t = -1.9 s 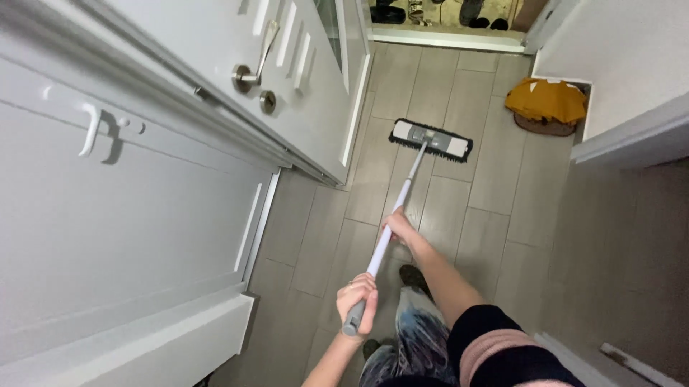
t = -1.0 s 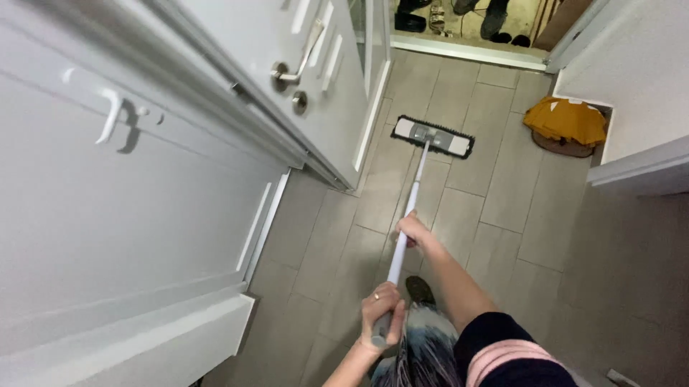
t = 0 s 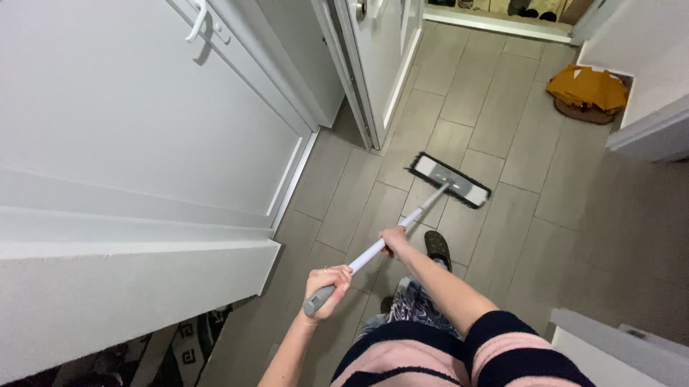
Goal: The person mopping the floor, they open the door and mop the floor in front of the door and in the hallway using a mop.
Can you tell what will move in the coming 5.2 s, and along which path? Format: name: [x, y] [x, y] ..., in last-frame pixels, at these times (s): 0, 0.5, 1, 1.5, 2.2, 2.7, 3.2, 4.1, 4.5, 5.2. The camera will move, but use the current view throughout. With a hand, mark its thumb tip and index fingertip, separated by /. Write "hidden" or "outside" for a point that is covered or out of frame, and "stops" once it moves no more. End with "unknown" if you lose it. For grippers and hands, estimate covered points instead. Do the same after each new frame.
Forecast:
flat mop with white and grey handle: [416, 214] [478, 146] [486, 136] [423, 213] [386, 206] [405, 105] [434, 16] [421, 43] [387, 123] [409, 117]
left hand: [349, 284]/[341, 296] [435, 190]/[426, 208] [452, 161]/[441, 183] [356, 267]/[346, 282] [343, 291]/[340, 305] [378, 150]/[376, 167] [427, 39]/[423, 55] [408, 66]/[404, 84] [358, 164]/[353, 180] [367, 154]/[360, 163]
right hand: [383, 238]/[396, 231] [439, 188]/[452, 186] [451, 178]/[464, 178] [391, 232]/[401, 227] [367, 233]/[381, 221] [391, 153]/[397, 148] [417, 71]/[422, 71] [403, 97]/[409, 95] [373, 163]/[380, 159] [392, 135]/[395, 137]

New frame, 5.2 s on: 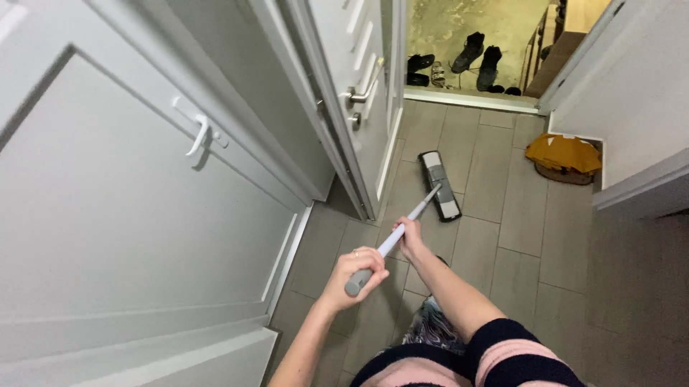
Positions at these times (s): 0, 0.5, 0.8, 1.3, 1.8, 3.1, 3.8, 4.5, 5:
flat mop with white and grey handle: [416, 212] [495, 127] [521, 92] [494, 99] [444, 96] [385, 223] [345, 254] [336, 223] [343, 224]
white door with curved glass pane and metal handle: [361, 75] [361, 75] [361, 75] [361, 75] [361, 75] [361, 75] [361, 75] [360, 64] [392, 62]
left hand: [387, 270]/[379, 280] [493, 146]/[471, 149] [528, 90]/[516, 95] [486, 89]/[482, 96] [439, 103]/[439, 113] [341, 242]/[349, 263] [320, 209]/[317, 238] [309, 186]/[303, 211] [327, 176]/[319, 198]
right hand: [395, 220]/[399, 222] [468, 148]/[470, 151] [495, 119]/[496, 123] [469, 134]/[466, 132] [425, 133]/[421, 134] [359, 235]/[360, 241] [331, 213]/[343, 224] [368, 123]/[356, 83] [428, 120]/[420, 81]

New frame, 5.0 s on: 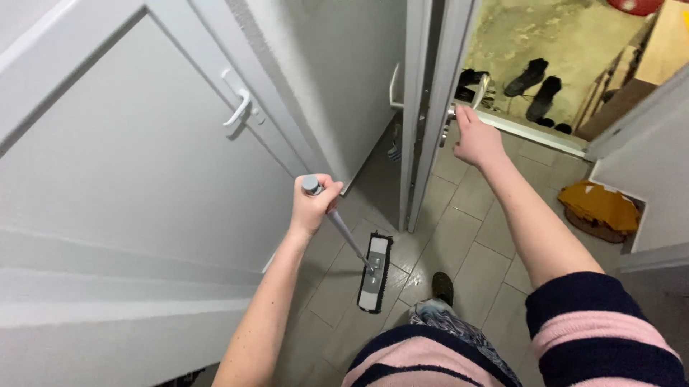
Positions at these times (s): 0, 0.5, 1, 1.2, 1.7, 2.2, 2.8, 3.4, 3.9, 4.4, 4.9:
flat mop with white and grey handle: [346, 233] [382, 193] [438, 119] [461, 99] [511, 79] [542, 56] [549, 40] [570, 22] [573, 20] [572, 25] [521, 87]
white door with curved glass pane and metal handle: [439, 81] [514, 72] [573, 64] [588, 51] [619, 36] [628, 14] outside outside outside outside [568, 53]
left hand: [343, 184]/[330, 204] [381, 122]/[371, 148] [407, 52]/[410, 78] [440, 45]/[440, 70] [511, 35]/[504, 56] [544, 14]/[531, 34] [548, 1]/[536, 21] outside/[568, 5] outside/[569, 6] outside/[572, 11] [599, 11]/[580, 24]
right hand: [458, 149]/[460, 109] [563, 153]/[572, 116] [602, 111]/[609, 109] [604, 102]/[628, 75] [677, 99]/outside outside outside outside outside outside [499, 110]/[481, 129]

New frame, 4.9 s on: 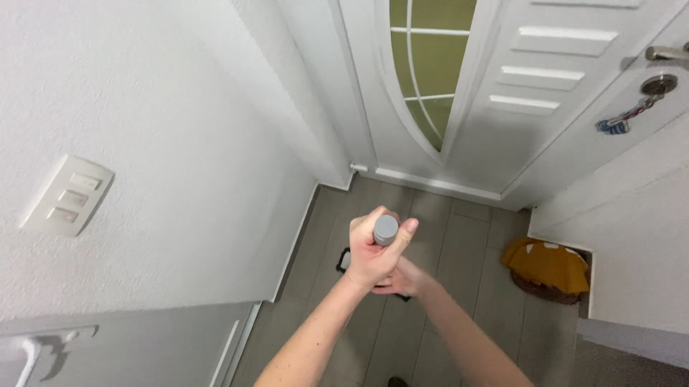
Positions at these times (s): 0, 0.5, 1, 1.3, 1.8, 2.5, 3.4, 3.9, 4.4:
flat mop with white and grey handle: [379, 258] [349, 316] outside outside [313, 295] [317, 265] outside [239, 340] [252, 283]
left hand: [415, 222]/[397, 239] [373, 326]/[354, 341] outside outside outside [275, 356]/[270, 378] outside outside outside
right hand: [380, 249]/[370, 264] [339, 311]/[344, 312] [317, 354]/[318, 354] [304, 357]/[306, 347] [328, 291]/[329, 286] [330, 279]/[328, 281] outside [268, 343]/[265, 343] [276, 297]/[272, 297]

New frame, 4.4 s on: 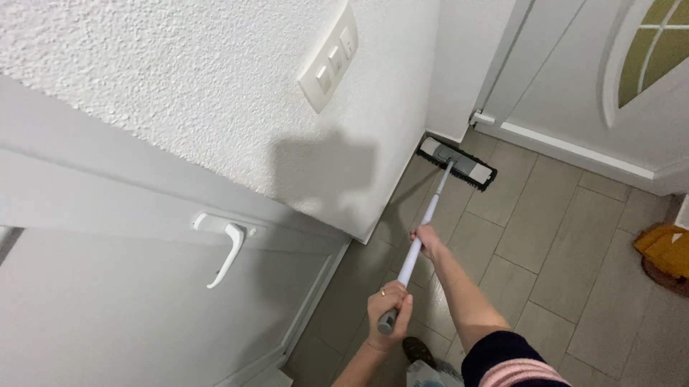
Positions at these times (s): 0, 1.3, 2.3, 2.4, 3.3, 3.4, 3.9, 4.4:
flat mop with white and grey handle: [431, 209] outside [389, 297] [397, 279] [413, 268] [405, 287] outside outside
left hand: [409, 295]/[397, 315] outside outside outside outside outside outside outside
right hand: [415, 233]/[411, 232] outside [380, 309]/[379, 309] [387, 294]/[387, 292] [406, 283]/[406, 281] [400, 296]/[401, 292] outside outside

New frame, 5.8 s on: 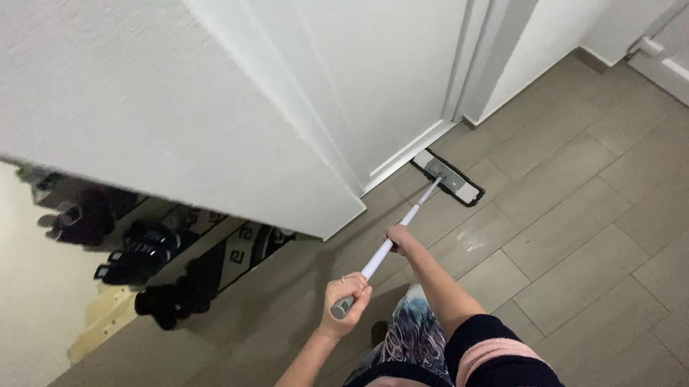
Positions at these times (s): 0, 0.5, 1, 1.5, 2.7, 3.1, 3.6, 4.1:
flat mop with white and grey handle: [410, 215] [358, 263] [358, 269] [421, 224] [553, 155] [512, 222] [459, 280] [483, 270]
left hand: [371, 288]/[354, 306] [284, 348]/[279, 372] [247, 331]/[250, 358] [340, 277]/[347, 296] [536, 187]/[522, 203] [489, 288]/[468, 297] [431, 354]/[415, 345] [466, 345]/[434, 339]
right hand: [388, 234]/[388, 232] [339, 282]/[338, 284] [332, 279]/[332, 288] [390, 243]/[396, 243] [494, 182]/[508, 185] [459, 239]/[470, 244] [412, 283]/[421, 275] [425, 276]/[438, 279]

